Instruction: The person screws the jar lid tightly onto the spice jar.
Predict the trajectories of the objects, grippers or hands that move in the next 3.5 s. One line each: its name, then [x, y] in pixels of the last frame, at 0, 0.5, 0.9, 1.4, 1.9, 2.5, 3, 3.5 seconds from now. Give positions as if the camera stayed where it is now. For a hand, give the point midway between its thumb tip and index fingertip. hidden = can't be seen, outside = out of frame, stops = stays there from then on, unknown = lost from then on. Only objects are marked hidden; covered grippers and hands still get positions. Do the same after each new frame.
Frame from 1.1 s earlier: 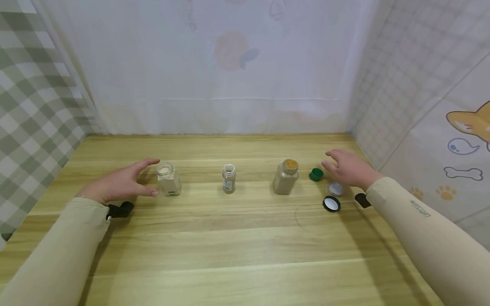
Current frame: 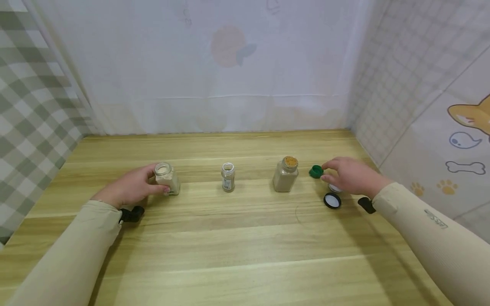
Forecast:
black jar lid with white liner: [332, 201] [332, 201] [332, 201] [331, 200] [330, 179] [316, 148] [293, 142] [279, 140]
right hand: [328, 176] [332, 196] [338, 208] [338, 204] [337, 184] [323, 154] [301, 147] [287, 146]

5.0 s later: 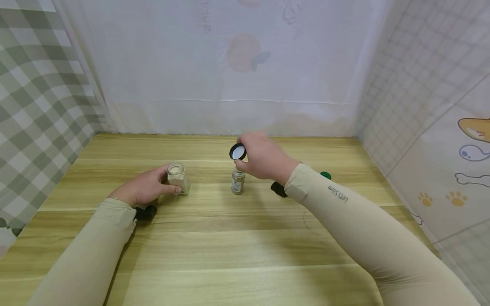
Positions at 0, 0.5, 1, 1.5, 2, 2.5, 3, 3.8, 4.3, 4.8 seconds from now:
black jar lid with white liner: hidden [223, 156] [213, 159] [205, 161] [199, 164] [192, 166] [189, 168] [186, 165] [182, 166] [178, 166]

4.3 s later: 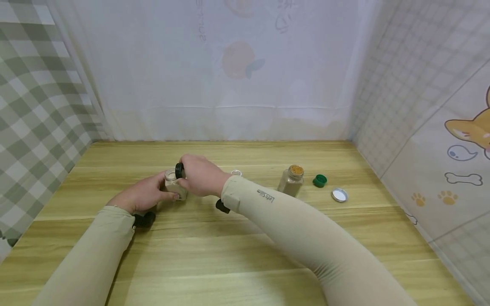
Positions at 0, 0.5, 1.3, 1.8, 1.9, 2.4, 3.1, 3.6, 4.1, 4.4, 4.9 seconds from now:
black jar lid with white liner: [180, 171] [176, 171] [172, 174] stops

